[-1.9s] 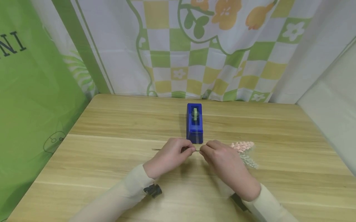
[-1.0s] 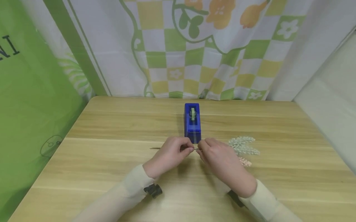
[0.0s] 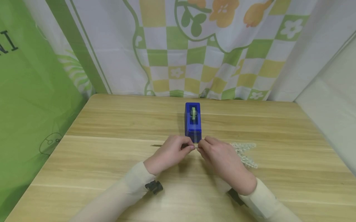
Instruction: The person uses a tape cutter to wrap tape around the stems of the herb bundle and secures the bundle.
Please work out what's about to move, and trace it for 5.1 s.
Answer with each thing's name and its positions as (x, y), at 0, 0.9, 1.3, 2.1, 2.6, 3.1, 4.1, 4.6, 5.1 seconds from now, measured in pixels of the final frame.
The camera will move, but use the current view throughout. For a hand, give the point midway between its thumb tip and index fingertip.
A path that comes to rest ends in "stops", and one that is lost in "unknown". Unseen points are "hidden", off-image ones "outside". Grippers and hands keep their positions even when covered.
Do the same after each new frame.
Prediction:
pink and green herb bundle: (240, 153) (239, 150) (239, 149) (239, 147) (239, 148) (238, 146) (237, 144) stops

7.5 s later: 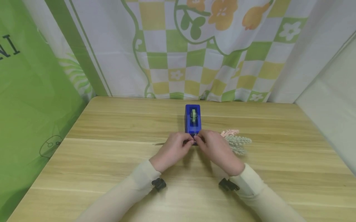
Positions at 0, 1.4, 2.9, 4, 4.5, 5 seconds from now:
left hand: (196, 142) (195, 130) (195, 131) (196, 144) stops

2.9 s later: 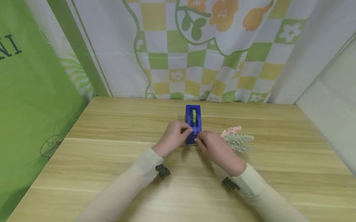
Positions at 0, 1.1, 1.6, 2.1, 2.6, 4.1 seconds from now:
pink and green herb bundle: (234, 139) (236, 142) (238, 143) (239, 143) (239, 143) (240, 146)
left hand: (195, 131) (196, 144) stops

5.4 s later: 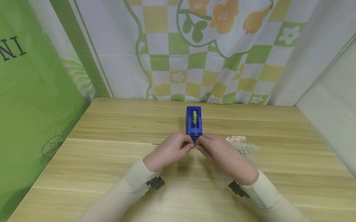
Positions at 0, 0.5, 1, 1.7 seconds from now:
right hand: (199, 147) (200, 148) (207, 151) unknown

